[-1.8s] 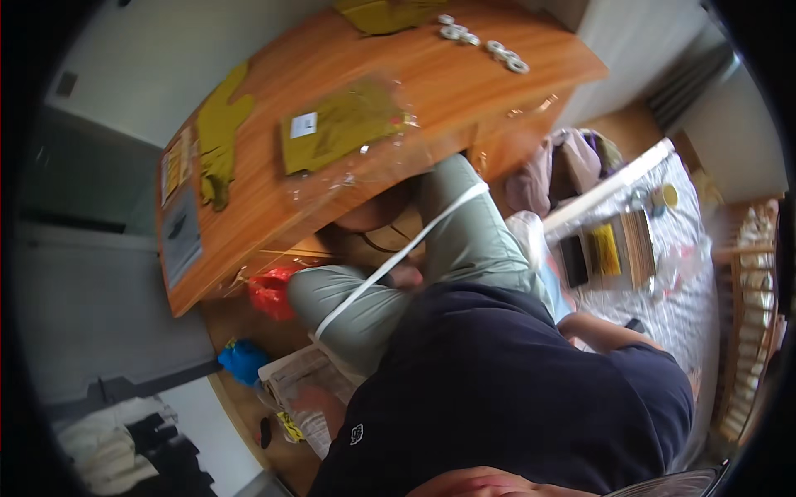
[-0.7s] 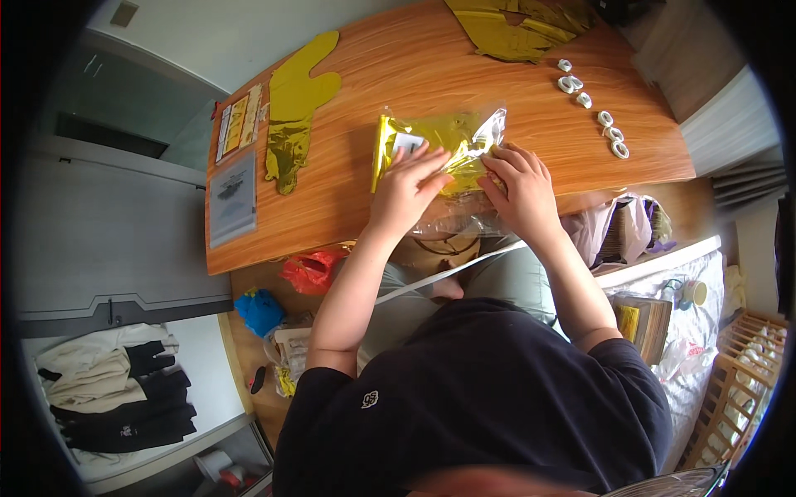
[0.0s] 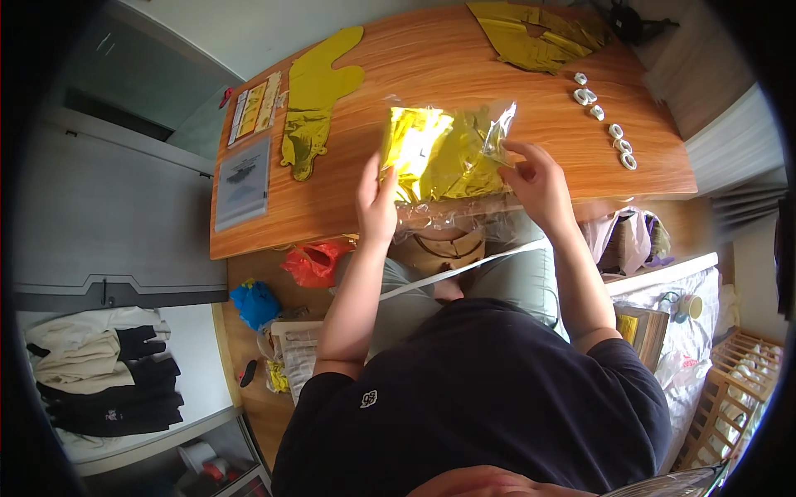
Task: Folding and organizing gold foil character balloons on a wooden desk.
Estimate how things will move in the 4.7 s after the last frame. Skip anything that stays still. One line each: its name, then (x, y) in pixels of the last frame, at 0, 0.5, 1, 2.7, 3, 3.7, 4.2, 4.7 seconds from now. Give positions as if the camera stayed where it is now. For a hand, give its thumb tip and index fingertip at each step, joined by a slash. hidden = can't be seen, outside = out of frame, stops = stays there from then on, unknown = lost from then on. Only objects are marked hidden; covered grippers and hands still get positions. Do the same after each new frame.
folded gold foil balloon: (445, 154) (449, 125) (444, 154) (458, 208) (485, 206) (465, 185) (407, 161) (405, 178)
clear plastic bag with L label: (450, 168) (442, 102) (439, 128) (456, 152) (493, 172) (475, 160) (408, 122) (410, 133)
left hand: (395, 169)/(390, 147) (379, 157)/(364, 127) (381, 123)/(403, 122) (413, 210)/(336, 143) (428, 230)/(379, 164) (433, 206)/(431, 199) (383, 174)/(377, 155) (379, 191)/(374, 177)
right hand: (505, 173)/(507, 146) (478, 62)/(444, 30) (461, 123)/(441, 109) (431, 173)/(440, 164) (543, 63)/(550, 64) (457, 62)/(465, 73) (453, 102)/(473, 65) (480, 38)/(483, 49)

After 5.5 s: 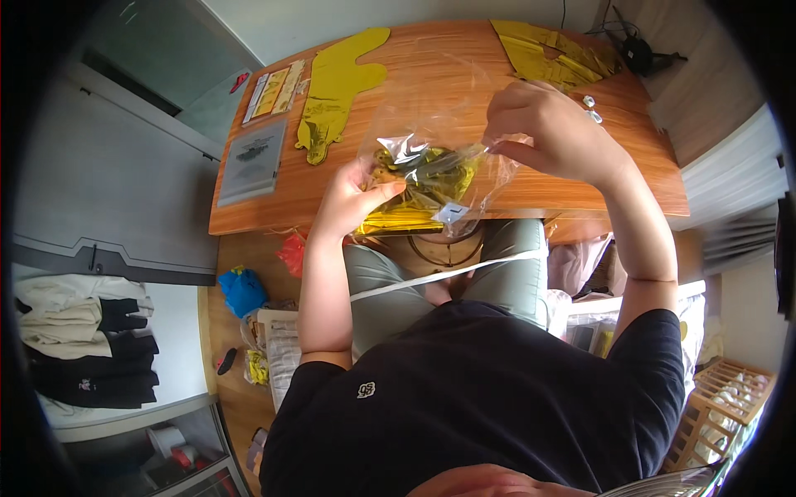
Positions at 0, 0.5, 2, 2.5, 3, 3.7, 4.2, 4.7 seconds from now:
folded gold foil balloon: (417, 189) (436, 194) (440, 116) (442, 117) (444, 122) (431, 144) (435, 147) (432, 131)
clear plastic bag with L label: (438, 149) (461, 165) (419, 127) (403, 146) (415, 132) (386, 181) (388, 187) (388, 170)
left hand: (397, 185)/(399, 166) (422, 190)/(422, 171) (397, 171)/(324, 118) (385, 159)/(340, 125) (411, 159)/(370, 115) (369, 166)/(383, 140) (328, 156)/(372, 125) (320, 143)/(350, 123)
right hand: (502, 151)/(487, 135) (492, 171)/(471, 142) (460, 110)/(458, 104) (461, 113)/(454, 105) (469, 121)/(473, 109) (462, 131)/(451, 122) (460, 132)/(454, 123) (469, 118)/(467, 107)

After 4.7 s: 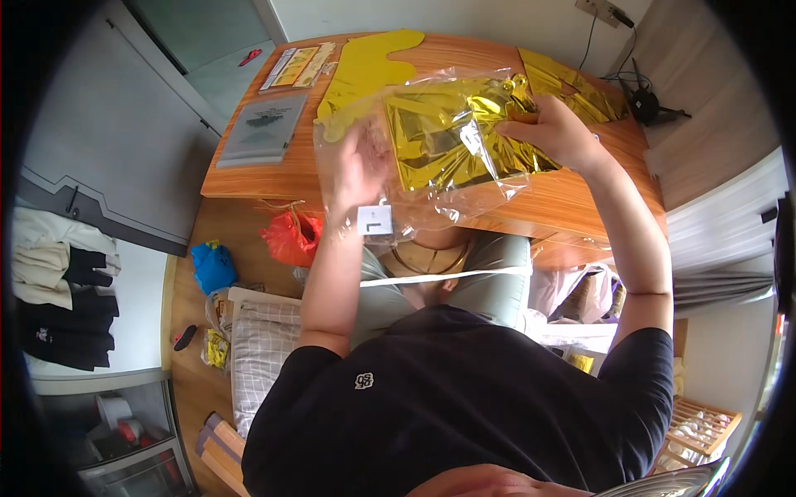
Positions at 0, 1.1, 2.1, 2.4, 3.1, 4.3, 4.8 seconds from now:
folded gold foil balloon: (463, 134) (502, 127) (552, 145) (544, 149) stops
clear plastic bag with L label: (417, 159) (459, 124) (377, 141) (355, 165) (386, 290) hidden hidden
left hand: (355, 119)/(387, 108) (492, 188)/(489, 122) (338, 196)/(332, 147) (303, 210)/(317, 157) (391, 300)/(393, 262) (293, 300)/(305, 278) (317, 288)/(318, 268)
right hand: (505, 129)/(503, 120) (518, 127)/(515, 115) (570, 151)/(573, 155) (553, 166)/(597, 136) (402, 314)/(389, 293) (290, 345)/(272, 314) (300, 339)/(279, 308)

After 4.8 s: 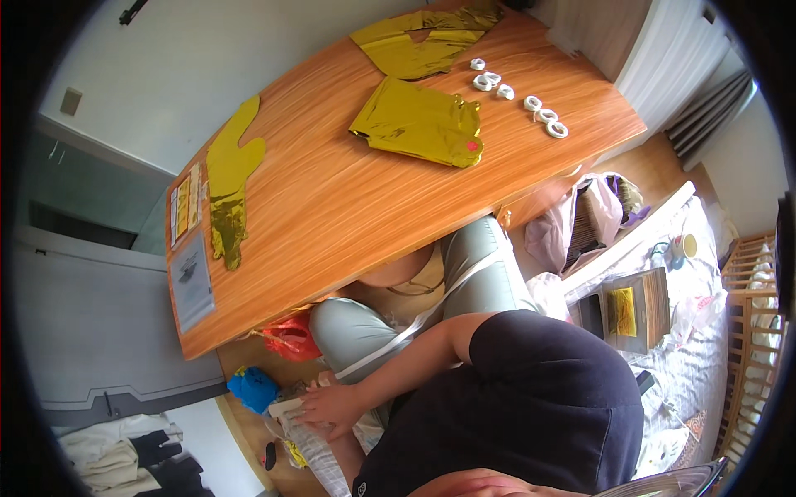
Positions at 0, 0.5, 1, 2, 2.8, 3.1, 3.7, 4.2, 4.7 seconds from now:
clear plastic bag with L label: hidden (336, 372) (623, 136) (604, 97) (610, 97) (595, 99) (615, 110) (601, 112) (622, 121)
left hand: (314, 391)/(311, 368) (290, 386)/(306, 355) (333, 366)/(327, 359) (337, 361)/(329, 355) stops
right hand: (330, 437)/(299, 421) (318, 365)/(339, 370) (628, 135)/(636, 116) (618, 99)/(592, 90) (615, 102)/(601, 95) (604, 100)/(584, 90) (634, 116)/(616, 103) (604, 111)/(591, 105) (642, 113)/(628, 101)

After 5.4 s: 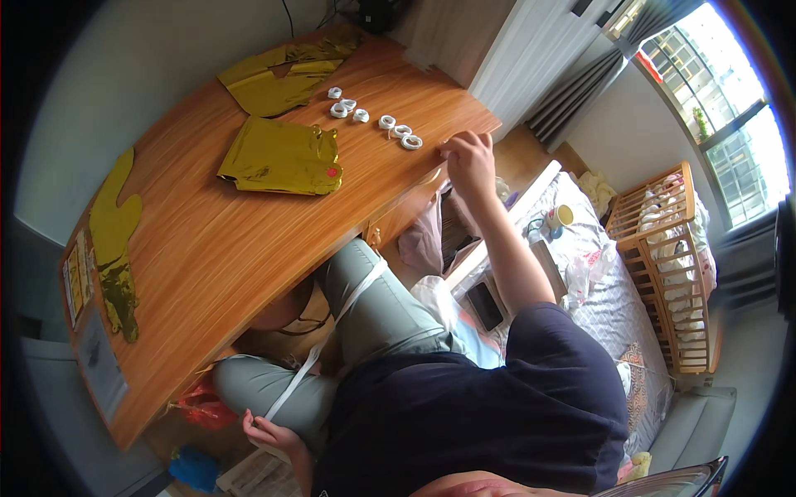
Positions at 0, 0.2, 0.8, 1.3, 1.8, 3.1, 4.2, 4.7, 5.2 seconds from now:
clear plastic bag with L label: (454, 152) (412, 183) (329, 196) (294, 241) (305, 190) (291, 263) (266, 192) (248, 220) (232, 384)
crumpled clear plastic bag: hidden hidden hidden hidden (251, 419) (170, 462) (234, 428) (195, 441) (187, 483)
left hand: (256, 418)/(248, 412) (256, 418)/(248, 413) (220, 446)/(216, 442) (209, 397)/(212, 390) (212, 431)/(219, 432) (198, 461)/(188, 466) (241, 399)/(236, 397) (189, 453)/(194, 452) outside/(181, 494)
right hand: (454, 152)/(443, 147) (412, 188)/(398, 186) (341, 207)/(308, 182) (299, 249)/(270, 239) (271, 239)/(255, 229) (275, 310)/(255, 306) (230, 263)/(222, 231) (216, 277)/(193, 261) (228, 419)/(194, 415)

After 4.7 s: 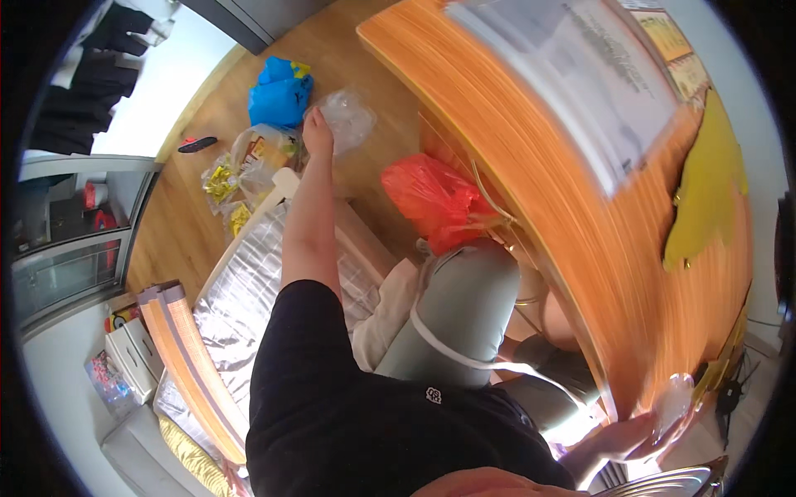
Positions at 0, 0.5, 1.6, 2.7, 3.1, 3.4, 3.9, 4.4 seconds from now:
folded gold foil balloon: (711, 376) (711, 376) (711, 376) (711, 376) (711, 376) (711, 376) (687, 392) (695, 402)
clear plastic bag with L label: (672, 404) (549, 365) (444, 355) (292, 123) (387, 218) hidden hidden hidden
crumpled clear plastic bag: (345, 121) (316, 208) (428, 378) (293, 125) (387, 218) hidden hidden hidden
left hand: (320, 105)/(320, 108) (255, 173)/(266, 154) (428, 423)/(461, 386) (244, 78)/(259, 71) (357, 165)/(340, 137) (630, 357)/(659, 357) (708, 339)/(717, 309) (699, 351)/(709, 336)
right hand: (662, 414)/(684, 413) (536, 414)/(577, 422) (439, 406)/(442, 413) (568, 445)/(577, 442) (640, 457)/(652, 456) (647, 434)/(668, 434) (646, 430)/(671, 424) (677, 438)/(694, 432)

